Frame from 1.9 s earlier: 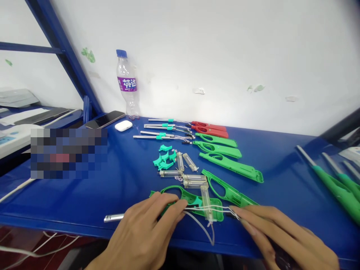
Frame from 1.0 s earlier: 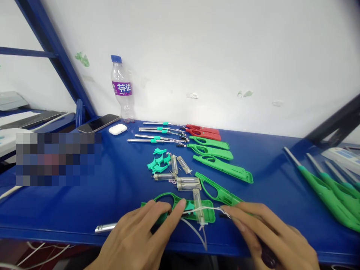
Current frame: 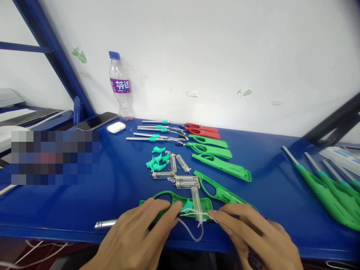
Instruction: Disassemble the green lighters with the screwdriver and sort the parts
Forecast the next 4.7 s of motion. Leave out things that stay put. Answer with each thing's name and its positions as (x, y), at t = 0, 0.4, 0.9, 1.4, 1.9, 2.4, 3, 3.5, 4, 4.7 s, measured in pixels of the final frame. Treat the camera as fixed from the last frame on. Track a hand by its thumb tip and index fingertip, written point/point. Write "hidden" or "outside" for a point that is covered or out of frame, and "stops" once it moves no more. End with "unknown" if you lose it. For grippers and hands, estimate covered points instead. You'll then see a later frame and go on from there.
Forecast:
metal lighter nozzle with wires: (110, 224) (108, 222) (101, 223) (144, 158) (120, 147) (158, 166) (159, 170) (167, 168) (152, 167) (159, 169)
clear lighter fuel tank: (197, 203) (197, 203) (196, 203) (215, 168) (254, 172) (274, 183) stops
green lighter shell half: (180, 204) (180, 203) (178, 206) (173, 206) stops
red-handled screwdriver: (255, 260) (249, 253) (224, 216) (247, 187) (277, 179) (239, 186) (201, 180) (204, 182) (203, 183) (206, 184)
left hand: (165, 219)/(180, 206) (164, 215)/(177, 205) (163, 207)/(179, 195) (161, 160)/(176, 151) (140, 138)/(150, 138) (157, 160)/(170, 159) (163, 171)/(177, 167) (163, 170)/(178, 160) (161, 171)/(175, 161) (154, 172)/(172, 169)
right hand: (232, 226)/(212, 215) (225, 222)/(210, 208) (221, 206)/(192, 194) (222, 173)/(217, 165) (258, 173)/(255, 172) (193, 166)/(184, 141) (204, 172)/(174, 167) (187, 167)/(177, 166) (186, 166)/(173, 168) (181, 171)/(169, 167)

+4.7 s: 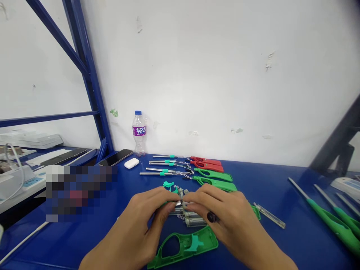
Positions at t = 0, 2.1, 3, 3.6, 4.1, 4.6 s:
metal lighter nozzle with wires: (175, 202) (167, 170) (169, 178) (160, 178) stops
clear lighter fuel tank: (272, 217) (272, 217) (270, 199) (211, 222) (200, 221) (226, 210)
red-handled screwdriver: (212, 217) hidden (289, 205) (243, 228) (228, 229) (245, 212)
left hand: (171, 205)/(184, 203) (175, 170)/(171, 173) (170, 174)/(171, 174) (195, 222)/(201, 208) (188, 209)/(193, 219) (180, 205)/(183, 211)

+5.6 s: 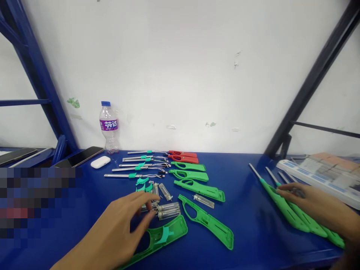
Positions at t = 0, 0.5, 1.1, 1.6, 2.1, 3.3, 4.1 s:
green lighter shell half: (157, 238) (157, 238) (157, 238) (157, 238) (157, 238) (155, 254) (164, 251)
green lighter shell half: (208, 221) (208, 221) (208, 221) (216, 227) (181, 227) (167, 237) (167, 243)
teal lighter trigger: (165, 235) (169, 235) (156, 195) (150, 190) stops
red-handled screwdriver: (297, 193) (270, 198) (240, 211) (243, 236) (227, 234) (199, 242) (198, 249)
left hand: (154, 212)/(161, 198) (161, 243)/(169, 227) (151, 203)/(157, 195) (155, 206)/(158, 214) (148, 208)/(159, 203) (123, 257)/(130, 252) unknown
right hand: (282, 186)/(276, 193) (248, 196)/(250, 193) (223, 222)/(216, 211) (226, 239)/(228, 241) (195, 230)/(201, 229) (185, 244)/(170, 225) (182, 258)/(170, 234)

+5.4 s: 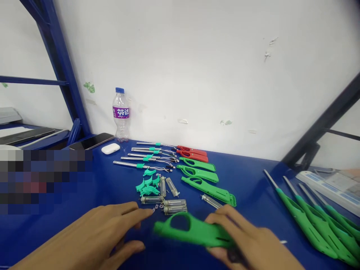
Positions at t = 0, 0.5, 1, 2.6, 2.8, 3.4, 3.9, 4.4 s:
clear lighter fuel tank: (212, 202) (208, 199) (184, 198) (172, 210) stops
green lighter shell half: (194, 237) (220, 229) (242, 221) (214, 206) stops
green lighter shell half: (196, 229) (225, 223) (249, 218) (216, 203) stops
red-handled screwdriver: (235, 256) (253, 241) (267, 230) hidden (233, 226) (268, 184) (267, 181) (239, 177)
green long-neck lighter: (297, 212) (297, 212) (297, 212) hidden (180, 229) (152, 196) (155, 198) (153, 195)
left hand: (132, 240)/(145, 215) (249, 269)/(239, 220) (203, 236)/(203, 208) unknown

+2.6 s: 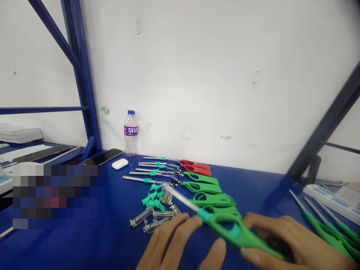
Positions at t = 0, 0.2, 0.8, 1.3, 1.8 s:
red-handled screwdriver: hidden (235, 236) (257, 195) (254, 193) (235, 190)
green long-neck lighter: hidden (189, 238) (163, 209) (166, 210) (165, 207)

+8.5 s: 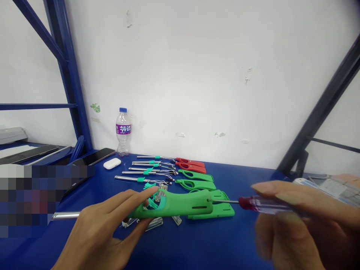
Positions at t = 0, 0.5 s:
green long-neck lighter: (160, 205) (156, 241)
left hand: (151, 211)/(158, 188) (139, 245)/(159, 225)

